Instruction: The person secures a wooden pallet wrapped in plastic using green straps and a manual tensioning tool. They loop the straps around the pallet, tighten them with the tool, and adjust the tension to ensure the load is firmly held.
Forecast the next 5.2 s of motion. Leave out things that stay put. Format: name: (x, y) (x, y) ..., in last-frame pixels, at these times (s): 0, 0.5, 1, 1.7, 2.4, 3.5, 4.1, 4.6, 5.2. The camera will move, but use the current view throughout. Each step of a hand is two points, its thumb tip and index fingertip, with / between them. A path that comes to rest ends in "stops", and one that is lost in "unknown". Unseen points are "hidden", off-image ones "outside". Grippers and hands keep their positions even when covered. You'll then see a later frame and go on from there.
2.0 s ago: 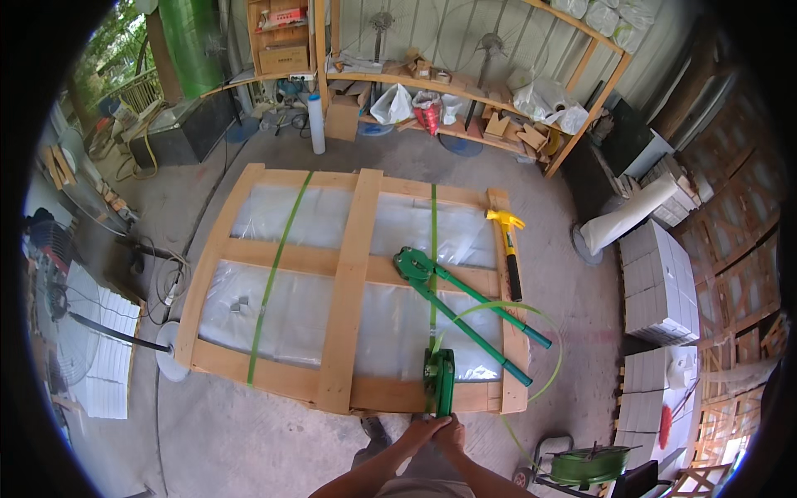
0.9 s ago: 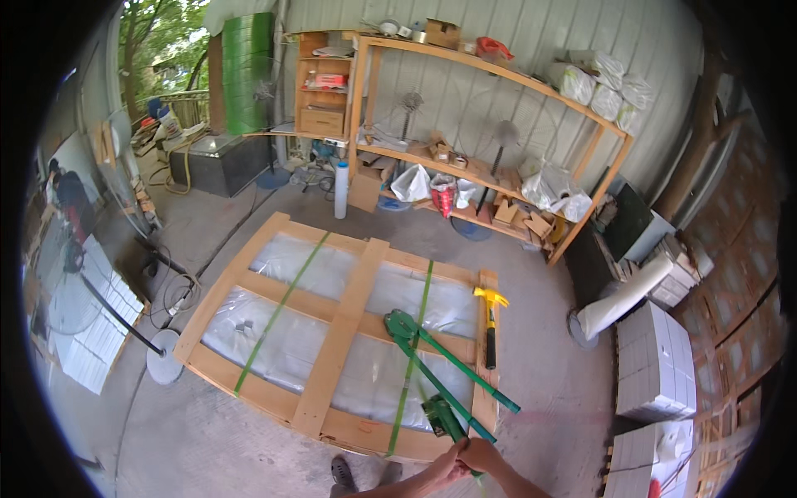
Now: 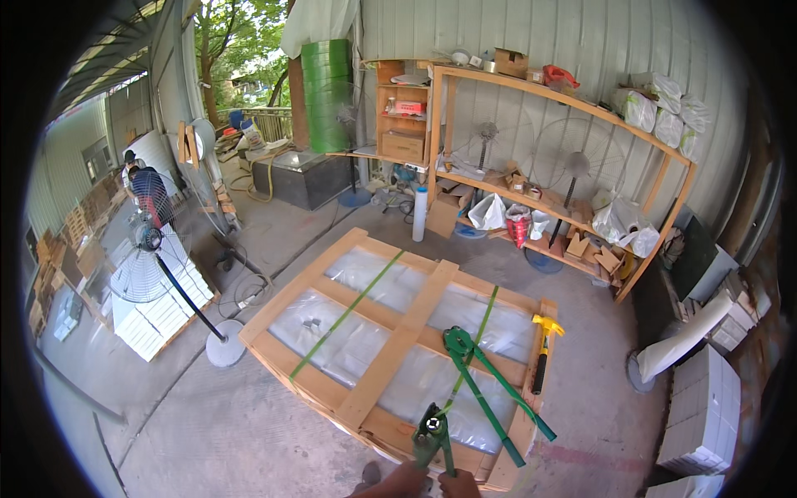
green strap tensioner tool: (433, 436) (418, 451) (415, 444) (395, 416) (381, 362) stops
long green plastic strap: (546, 407) (546, 407) (483, 482) (467, 438) (390, 422) (396, 484) (382, 472) (325, 474) (278, 462)
left hand: (427, 478)/(424, 474) (395, 483)/(387, 480) (397, 477)/(390, 476) (389, 452)/(382, 461) (375, 407)/(380, 415) outside (365, 481)/(353, 493) (312, 479)/(308, 485) (280, 464)/(275, 475)
right hand: (444, 473)/(445, 480) (480, 442)/(483, 439) (423, 491)/(431, 486) (454, 442)/(451, 444) (380, 439)/(374, 447) (396, 480)/(399, 482) (394, 464)/(396, 466) (346, 468)/(336, 472) (302, 456)/(296, 465)

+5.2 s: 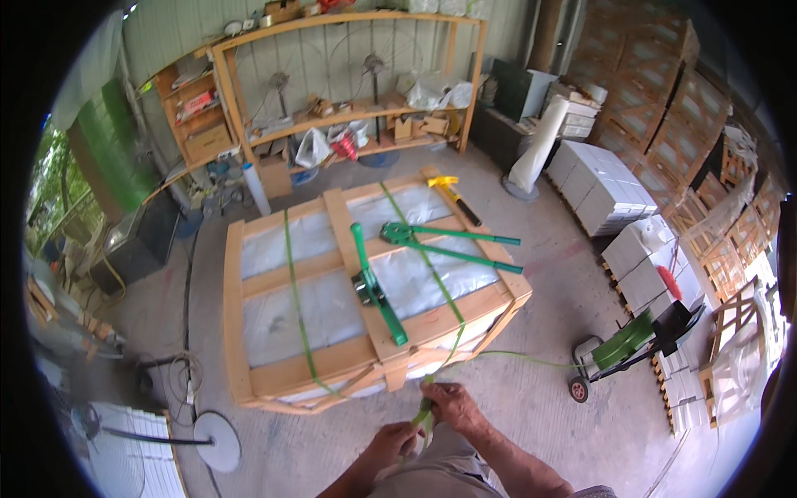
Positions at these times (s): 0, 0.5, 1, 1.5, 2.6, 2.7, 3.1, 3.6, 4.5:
long green plastic strap: (425, 411) (372, 401) (388, 413) (381, 421) (384, 426) (392, 422) (392, 418) (306, 402) (284, 372)
left hand: (416, 424)/(423, 438) (358, 388)/(370, 383) (370, 395)/(366, 393) (342, 402)/(359, 405) (278, 403)/(300, 387) (321, 404)/(347, 399) (267, 394)/(292, 417) (175, 378)/(194, 369) (131, 301)/(136, 309)
right hand: (428, 384)/(431, 401) (403, 423)/(402, 434) (401, 421)/(407, 431) (412, 441)/(416, 436) (430, 429)/(429, 424) (420, 425)/(420, 422) (477, 414)/(484, 410) (473, 396)/(486, 400) (483, 443)/(500, 446)

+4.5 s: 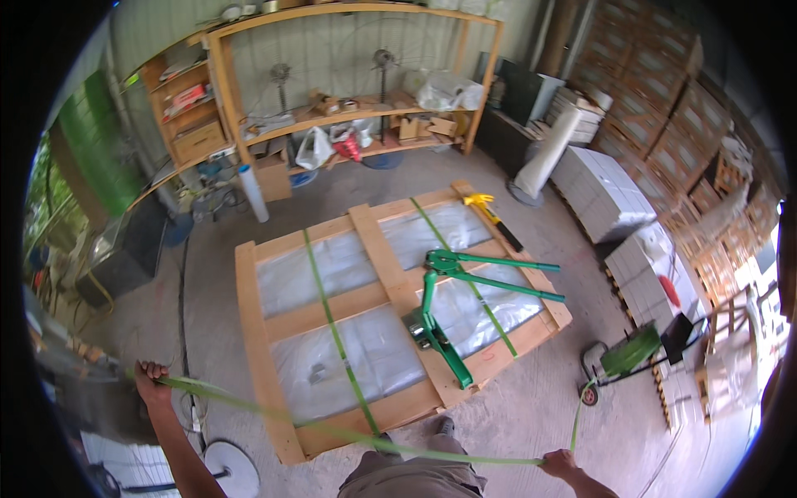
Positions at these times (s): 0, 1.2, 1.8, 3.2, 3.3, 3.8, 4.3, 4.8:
long green plastic strap: (349, 435) (375, 444) (319, 418) (605, 256) (558, 279) (529, 226) (582, 318) (502, 240)
left hand: (137, 358)/(144, 369) (186, 367)/(188, 370) (228, 435)/(213, 411) (235, 433)/(234, 444) (213, 446)/(210, 452) (208, 326)/(205, 339) (352, 245)/(341, 255) (348, 284)/(343, 295)
right hand: (534, 465)/(547, 465) (498, 452)/(508, 462) (366, 437)/(389, 439) (676, 315)/(674, 305) (689, 334)/(690, 332) (664, 296)/(663, 304) (555, 274)/(556, 277) (523, 409)/(527, 407)

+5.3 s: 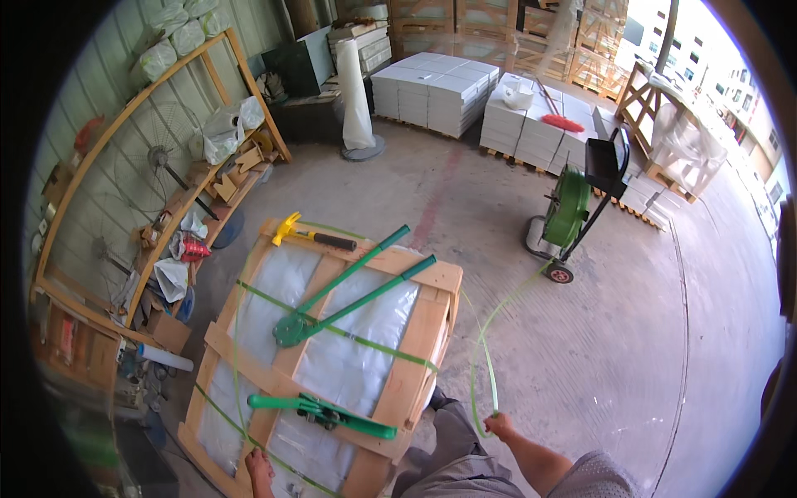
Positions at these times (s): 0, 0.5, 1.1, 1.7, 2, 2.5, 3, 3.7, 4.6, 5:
long green plastic strap: (478, 355) (475, 339) (234, 497) (174, 405) (213, 449) outside outside (439, 470) (500, 384) (523, 326)
left hand: (257, 447)/(263, 457) outside outside (188, 480)/(192, 481) (219, 481)/(225, 482) outside outside outside outside (415, 494)/(417, 494)
right hand: (485, 421)/(487, 425) (523, 454)/(521, 452) (479, 457)/(485, 465) (481, 429)/(489, 434) (478, 435)/(484, 444) (453, 444)/(463, 453) (459, 442)/(470, 449) (488, 433)/(496, 441) (519, 437)/(527, 447) (562, 373)/(566, 383)

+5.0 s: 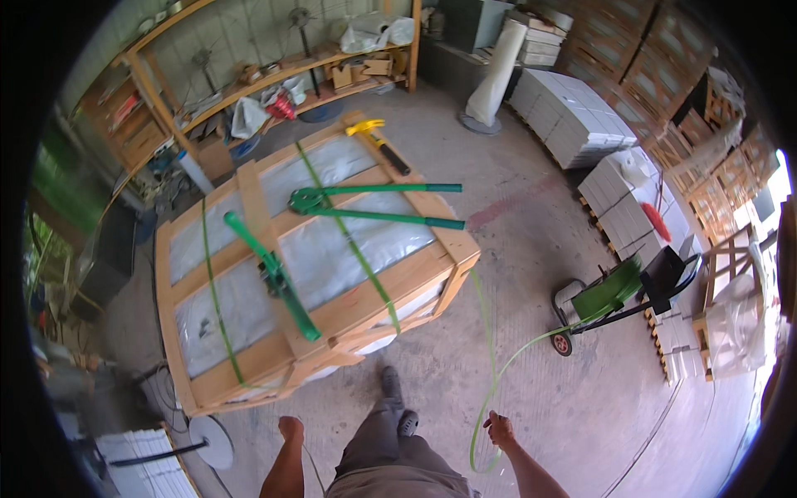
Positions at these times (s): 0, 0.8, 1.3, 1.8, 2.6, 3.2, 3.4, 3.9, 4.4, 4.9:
long green plastic strap: (491, 349) (489, 294) (487, 299) (477, 304) (424, 284) (447, 326) (433, 345) (423, 376) (383, 394) (336, 403)
left hand: (294, 420)/(295, 421) (332, 420)/(327, 423) (330, 421)/(324, 418) (339, 425)/(334, 426) (353, 383)/(358, 384) (323, 391)/(327, 392) (303, 406)/(307, 408) (274, 408)/(278, 411) (256, 416)/(262, 416) (257, 416)/(268, 422)
right hand: (490, 413)/(486, 426) (516, 306)/(516, 321) (508, 283)/(507, 297) (500, 283)/(499, 299) (458, 321)/(459, 337) (420, 369)/(423, 371) (404, 393)/(406, 395) (400, 428)/(400, 430) (342, 443)/(352, 452) (291, 432)/(290, 438)

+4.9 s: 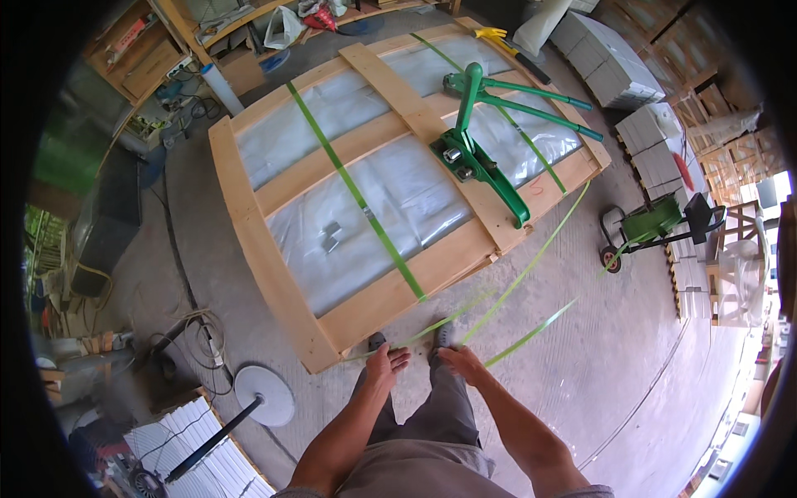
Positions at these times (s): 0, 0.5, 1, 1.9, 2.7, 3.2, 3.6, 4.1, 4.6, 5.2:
long green plastic strap: (498, 305) (467, 317) (440, 316) (418, 321) (436, 327) (439, 329) (420, 329) (414, 332) (396, 361) (387, 353)
left hand: (387, 343)/(400, 347) (376, 346)/(391, 350) (368, 346)/(387, 355) (377, 337)/(394, 348) (382, 352)/(400, 358) (380, 355)/(398, 358) (355, 355)/(372, 360) (363, 364)/(358, 357) (365, 363)/(361, 364) (364, 365)/(354, 367)
right hand: (443, 352)/(441, 359) (404, 395)/(407, 386) (395, 393)/(394, 387) (456, 447)/(458, 456) (466, 365)/(463, 365) (426, 334)/(421, 340) (399, 341)/(394, 341) (393, 343)/(384, 347) (370, 395)/(370, 391) (356, 387)/(357, 388)

